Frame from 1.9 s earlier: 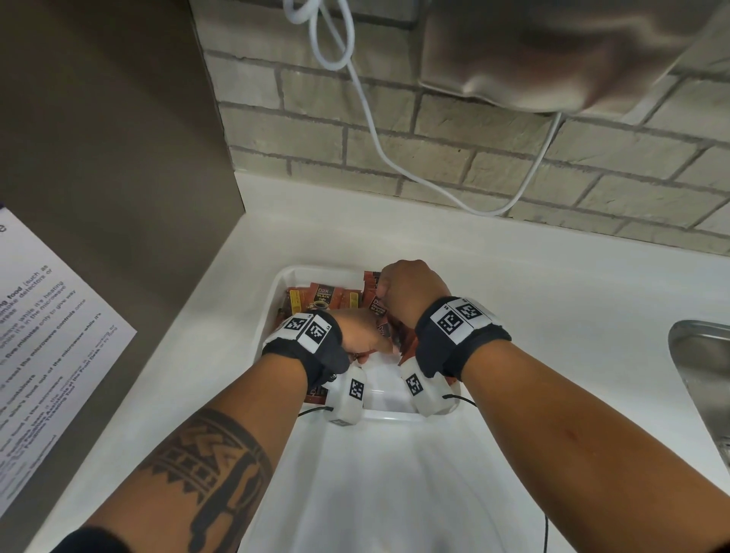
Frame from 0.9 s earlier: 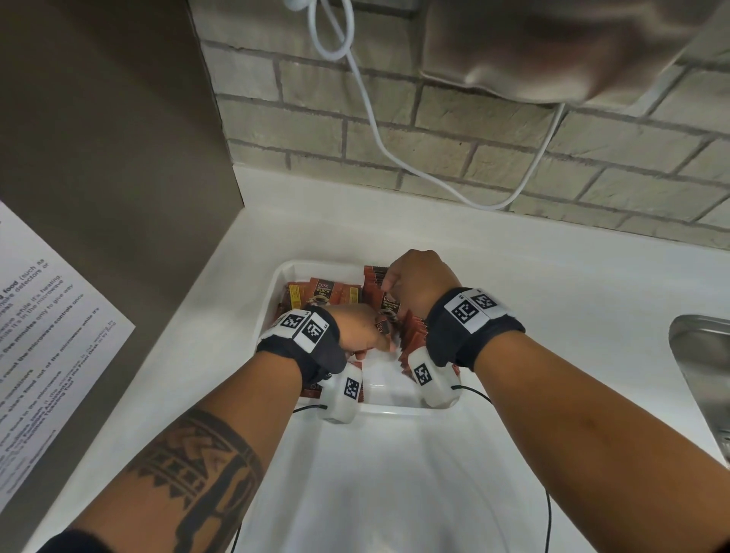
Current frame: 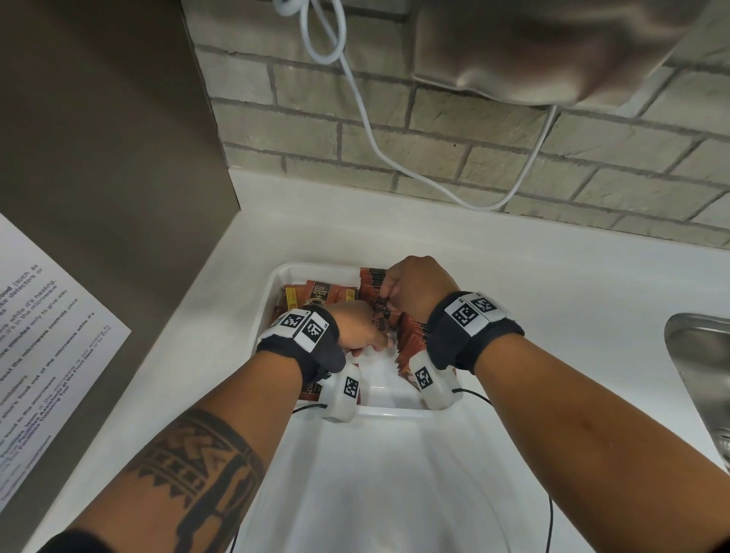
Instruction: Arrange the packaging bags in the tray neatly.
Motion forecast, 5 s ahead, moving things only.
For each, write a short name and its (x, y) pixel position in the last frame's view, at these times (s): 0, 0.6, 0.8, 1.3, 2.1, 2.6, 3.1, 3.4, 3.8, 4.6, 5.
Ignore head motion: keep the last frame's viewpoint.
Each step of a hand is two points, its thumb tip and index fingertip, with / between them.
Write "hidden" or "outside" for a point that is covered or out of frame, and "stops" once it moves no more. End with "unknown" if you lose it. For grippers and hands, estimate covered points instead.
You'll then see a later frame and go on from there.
orange coffee sachet: hidden (370, 297) (368, 294) (375, 313) (385, 308) (384, 324) stops
left hand: (383, 343)/(374, 347) (377, 323)/(385, 307) (380, 323)/(388, 299) (373, 344)/(356, 357) (381, 336)/(386, 340) (382, 335)/(378, 341) (405, 389)/(417, 392) (398, 393)/(410, 394) (416, 398)/(422, 383) (419, 398)/(424, 387) (391, 372)/(384, 381)
right hand: (396, 305)/(381, 301) (384, 296)/(382, 286) (388, 284)/(387, 283) (402, 298)/(396, 309) (400, 303)/(399, 305) (414, 288)/(409, 297) (445, 365)/(445, 360) (441, 366)/(442, 361) (441, 368)/(440, 359) (437, 369)/(440, 354) (429, 324)/(432, 333)

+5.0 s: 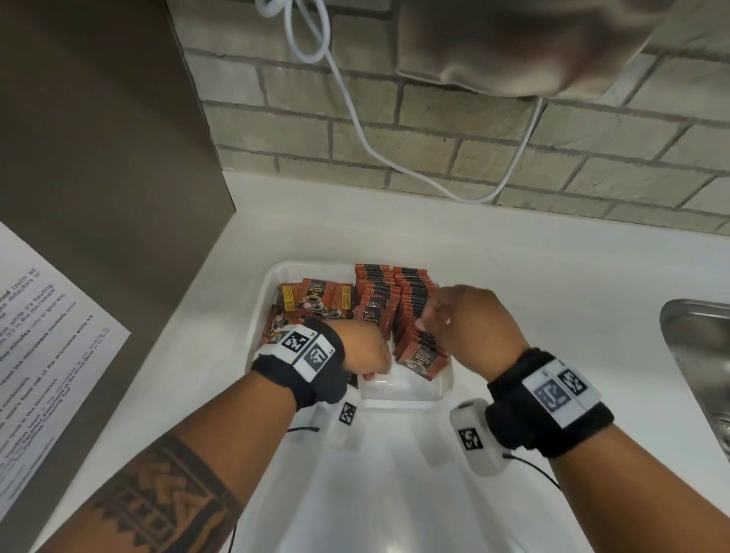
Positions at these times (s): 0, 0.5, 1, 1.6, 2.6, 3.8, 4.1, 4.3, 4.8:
orange coffee sachet: (335, 377) (335, 377) (335, 377) (335, 377) (335, 377) (335, 377) (312, 379) (309, 379) (330, 368)
left hand: (388, 365)/(381, 375) (369, 341)/(370, 341) (374, 336)/(369, 342) (383, 334)/(377, 341) (371, 334)/(370, 332) (314, 313)/(326, 319) (285, 325)/(305, 329) (289, 320)/(304, 325) (319, 321)/(343, 306)
right hand: (423, 316)/(426, 326) (403, 286)/(398, 295) (402, 282)/(403, 288) (393, 289)/(391, 294) (397, 289)/(391, 294) (382, 295)/(378, 310) (327, 372)/(341, 360) (304, 383)/(332, 361) (338, 364)/(343, 358)

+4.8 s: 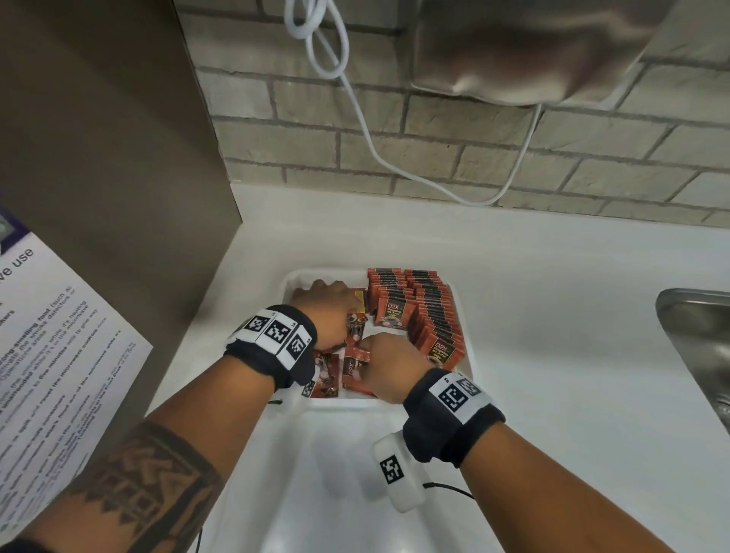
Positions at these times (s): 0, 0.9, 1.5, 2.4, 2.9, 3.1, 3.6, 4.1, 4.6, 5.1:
orange coffee sachet: (357, 369) (517, 312) (458, 341) (461, 330) (462, 331) (463, 329) (457, 305) (358, 302) (356, 356) (364, 358)
left hand: (339, 325)/(360, 309) (406, 385)/(421, 396) (429, 381)/(433, 371) (434, 379)/(447, 375) (439, 382)/(448, 381) (442, 382)/(449, 383) (423, 338)/(430, 326) (343, 321)/(354, 315) (322, 307)/(322, 314) (332, 317)/(341, 310)
right hand: (361, 366)/(364, 361) (504, 306)/(501, 287) (450, 360)/(448, 323) (455, 340)/(443, 314) (454, 347)/(443, 317) (454, 346)/(446, 314) (433, 287)/(436, 286) (365, 318)/(368, 318) (346, 351)/(353, 344) (354, 349)/(355, 343)

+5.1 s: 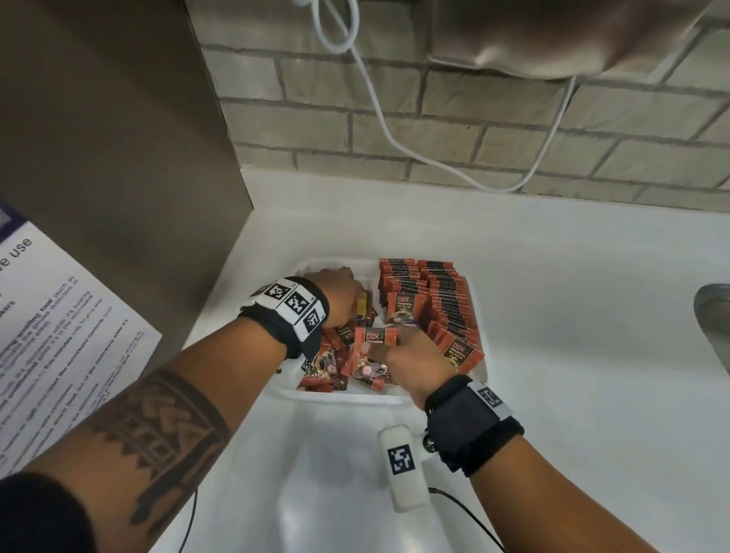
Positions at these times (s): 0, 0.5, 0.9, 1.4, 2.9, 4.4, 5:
orange coffee sachet: (372, 353) (371, 350) (362, 351) (360, 351) (378, 288) (402, 282) (386, 261)
bunch of orange coffee sachets: (359, 306) (354, 309) (355, 310) (351, 304) (337, 296) (354, 311) (358, 306)
left hand: (341, 309)/(351, 301) (336, 316)/(347, 284) (342, 316)/(343, 288) (346, 310)/(328, 295) (337, 296)/(345, 279) (357, 276)/(371, 281) (371, 275)/(366, 264)
right hand: (362, 343)/(364, 337) (361, 346)/(377, 326) (350, 349)/(359, 345) (351, 345)/(362, 327) (378, 284)/(381, 266) (394, 271)/(386, 258) (379, 259)/(385, 256)

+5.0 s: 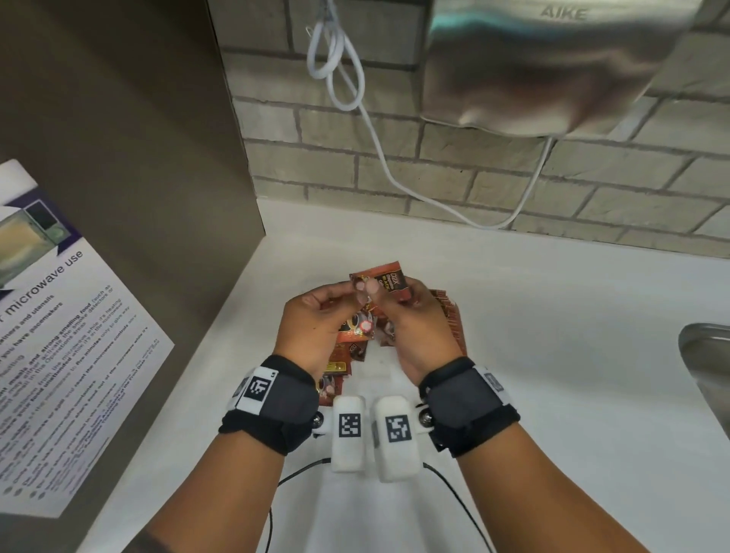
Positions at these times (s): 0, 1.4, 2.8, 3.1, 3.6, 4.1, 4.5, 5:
orange coffee sachet: (381, 285) (373, 298) hidden hidden hidden hidden hidden hidden
bunch of orange coffee sachets: (355, 325) (343, 325) (390, 333) (407, 327) (388, 320) (384, 286) (373, 278) (361, 279)
left hand: (366, 297)/(363, 287) (352, 294)/(357, 298) (411, 296)/(404, 266) (401, 352)/(428, 276) (389, 338)/(421, 274) (401, 283)/(415, 263) (403, 296)/(396, 270) (386, 304)/(385, 270)
right hand: (374, 283)/(380, 281) (411, 289)/(402, 271) (370, 334)/(359, 322) (378, 309)/(370, 313) (383, 304)/(375, 303) (384, 287)/(389, 269) (391, 278)/(395, 264) (400, 275)/(398, 279)

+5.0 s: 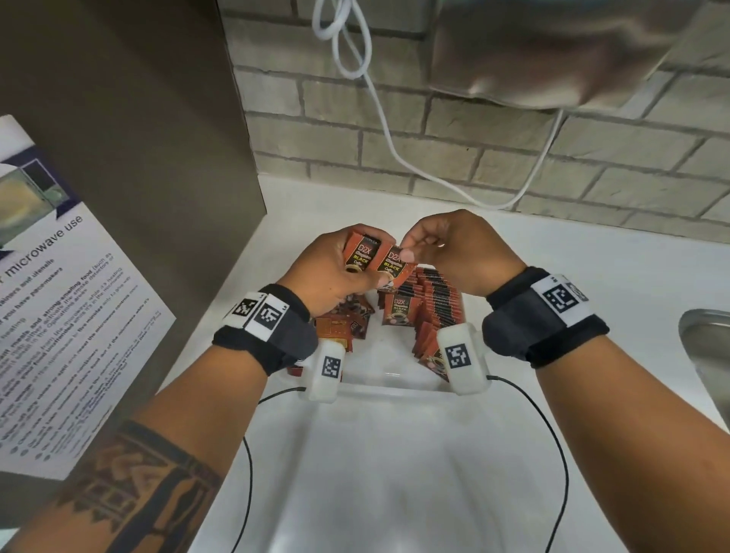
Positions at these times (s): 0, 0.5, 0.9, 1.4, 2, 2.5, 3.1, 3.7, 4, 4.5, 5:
bunch of orange coffee sachets: (364, 253) (374, 347) (383, 342) (385, 340) (384, 339) (388, 337) (382, 319) (367, 335) (380, 345) (384, 341) (386, 339)
orange coffee sachet: (394, 269) (400, 313) (402, 311) (403, 306) hidden hidden hidden hidden hidden hidden hidden
left hand: (389, 279)/(388, 245) (394, 343)/(392, 343) (400, 339)/(392, 342) (401, 337)/(392, 341) (394, 342)/(394, 346) (400, 340)/(398, 345) (404, 326)/(403, 321) (395, 338)/(371, 347) (404, 346)/(383, 351) (410, 338)/(386, 347) (413, 337)/(393, 345)
right hand: (403, 250)/(402, 254) (412, 295)/(409, 304) (410, 301)/(401, 304) (416, 289)/(407, 289) (411, 306)/(405, 312) (422, 302)/(410, 311) (399, 303)/(401, 298) (408, 296)/(401, 300) (408, 302)/(398, 308) (417, 300)/(399, 303) (418, 301)/(404, 298)

